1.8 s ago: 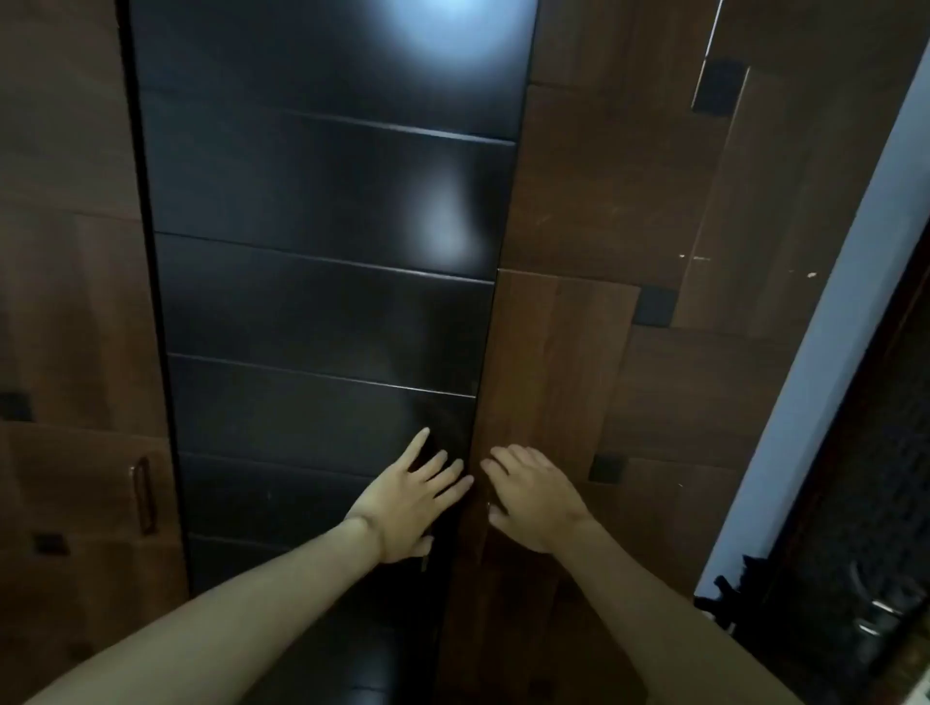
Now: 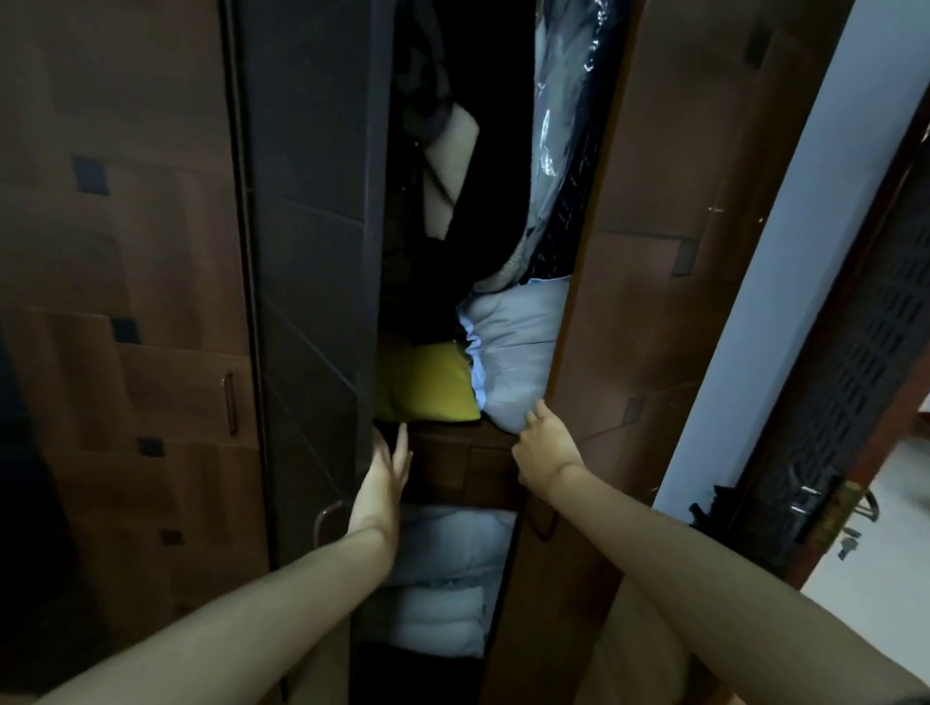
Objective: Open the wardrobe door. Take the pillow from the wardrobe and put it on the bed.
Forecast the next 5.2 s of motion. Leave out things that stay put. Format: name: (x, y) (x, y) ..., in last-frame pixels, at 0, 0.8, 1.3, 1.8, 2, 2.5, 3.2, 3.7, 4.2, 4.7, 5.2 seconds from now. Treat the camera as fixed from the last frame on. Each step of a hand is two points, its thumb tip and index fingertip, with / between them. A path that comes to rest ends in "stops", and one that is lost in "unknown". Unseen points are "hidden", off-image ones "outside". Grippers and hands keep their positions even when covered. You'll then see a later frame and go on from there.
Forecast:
brown wooden wardrobe door: hidden hidden (873, 348) (841, 417) stops
beige woven pillow with blue trim: (520, 353) (520, 353) (520, 353) (570, 357) (567, 354) (558, 360) (567, 358) (581, 373) (587, 421) (578, 439) (565, 451)

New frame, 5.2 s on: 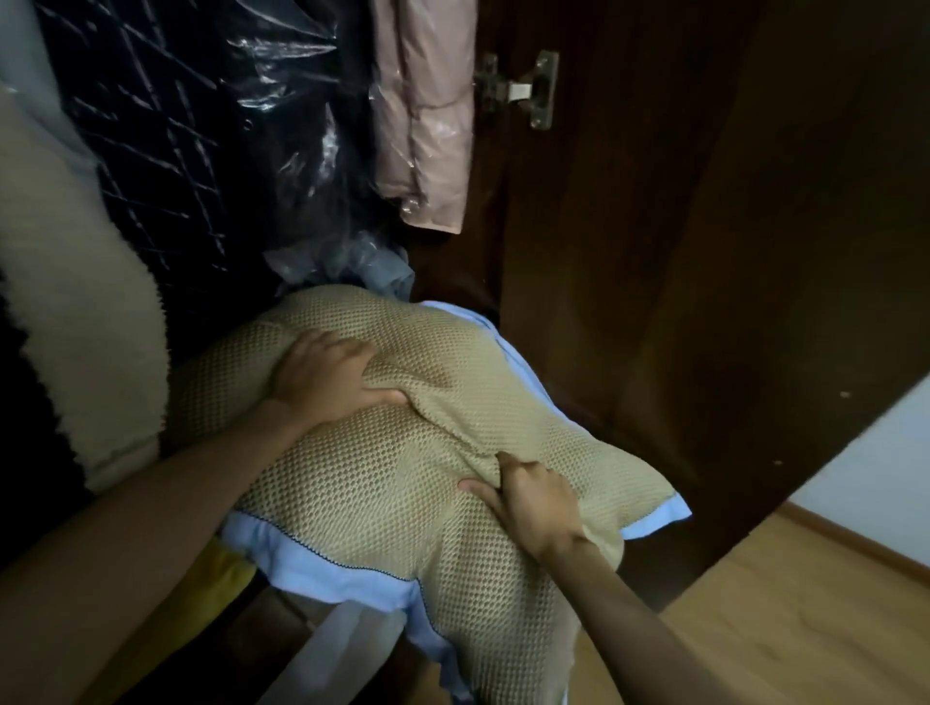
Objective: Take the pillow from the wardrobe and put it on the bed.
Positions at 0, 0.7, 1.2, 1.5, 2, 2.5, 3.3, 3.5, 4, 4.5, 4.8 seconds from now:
beige woven pillow with blue trim: (421, 465) outside hidden hidden outside hidden hidden hidden hidden hidden hidden
left hand: (407, 399)/(367, 353) outside unknown
right hand: (460, 478)/(499, 469) outside unknown

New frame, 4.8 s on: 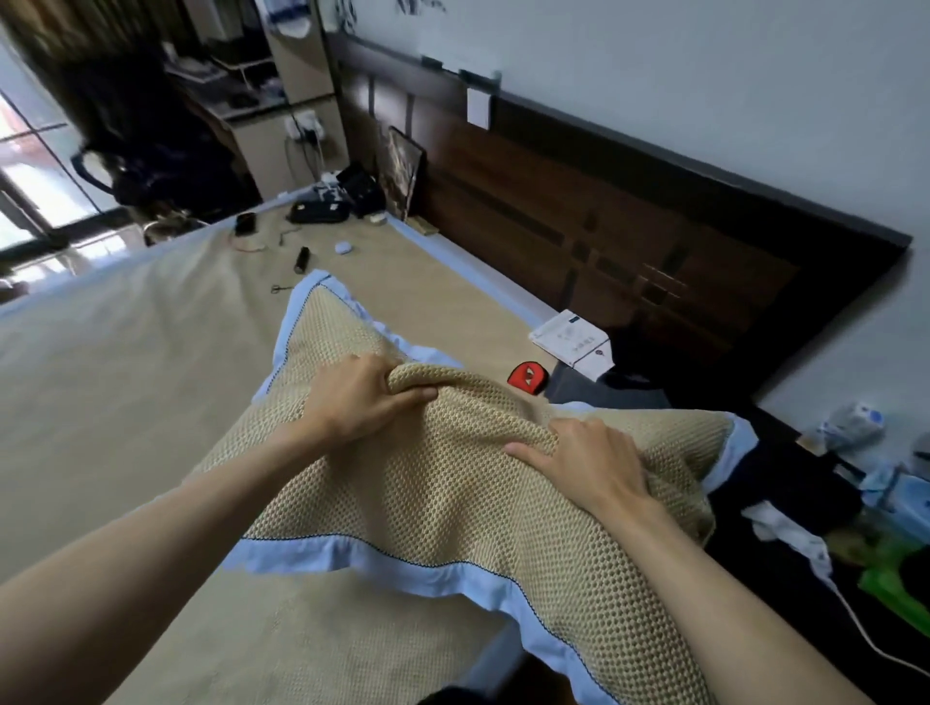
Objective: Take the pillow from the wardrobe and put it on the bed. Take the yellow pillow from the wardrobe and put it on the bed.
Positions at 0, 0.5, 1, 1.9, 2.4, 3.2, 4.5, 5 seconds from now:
beige woven pillow with blue trim: (443, 487) (444, 302) (435, 256) (437, 269) (445, 273) (453, 307) stops
left hand: (438, 388)/(405, 383) (439, 226)/(422, 235) (414, 233)/(407, 227) (442, 240)/(444, 228) (394, 243)/(384, 242) (647, 428)/(672, 405) unknown
right hand: (502, 448)/(552, 447) (479, 264)/(515, 277) (469, 258)/(472, 255) (470, 265)/(493, 254) (500, 278)/(532, 278) (661, 461)/(701, 449) unknown

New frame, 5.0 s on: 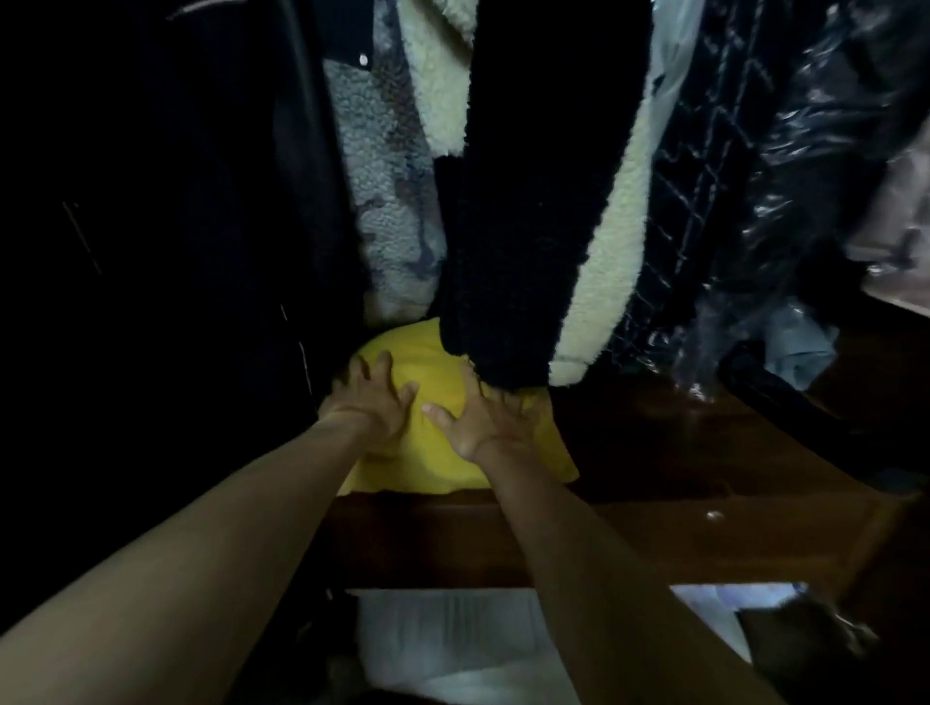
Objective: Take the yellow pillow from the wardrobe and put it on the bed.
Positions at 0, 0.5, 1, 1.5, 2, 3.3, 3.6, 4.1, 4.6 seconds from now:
yellow pillow: (432, 414) (442, 493) (442, 519) (515, 641) outside hidden hidden hidden hidden
left hand: (412, 384)/(378, 350) (423, 437)/(393, 437) (404, 453)/(356, 455) (454, 563)/(403, 520) unknown
right hand: (429, 403)/(471, 372) (441, 467)/(512, 424) (439, 480)/(497, 443) (519, 609)/(572, 545) outside unknown

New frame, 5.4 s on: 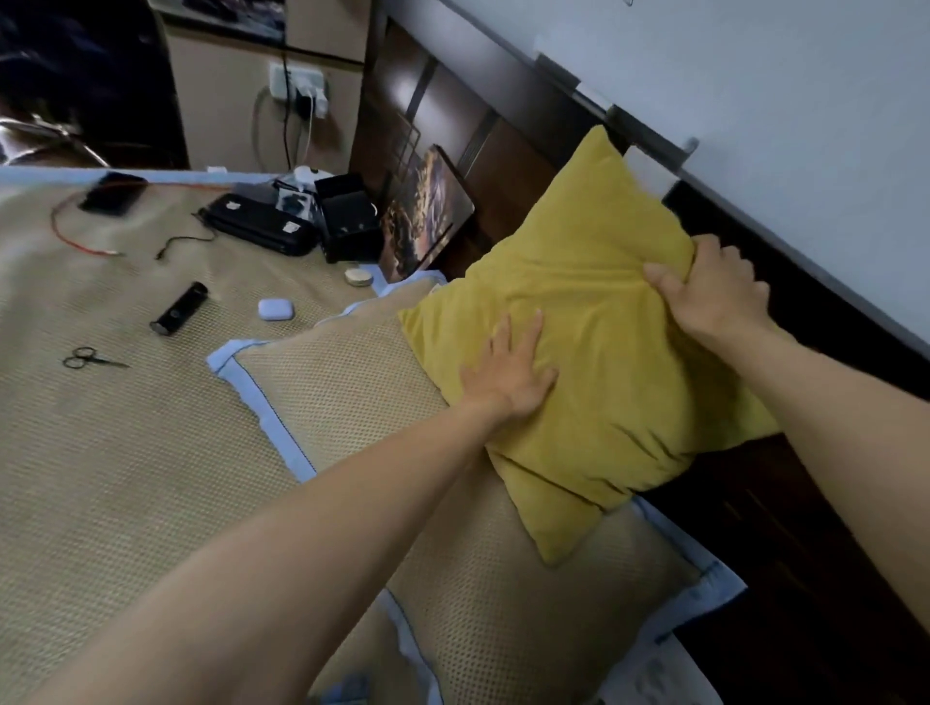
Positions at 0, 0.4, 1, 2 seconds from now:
yellow pillow: (589, 342) (599, 347) (608, 347) (608, 347)
left hand: (558, 367)/(539, 309) (558, 439)/(576, 387) (401, 447)/(339, 413) (441, 467)/(441, 420)
right hand: (650, 265)/(700, 251) (595, 360)/(616, 306) (543, 564)/(567, 549) (531, 592)/(548, 572)

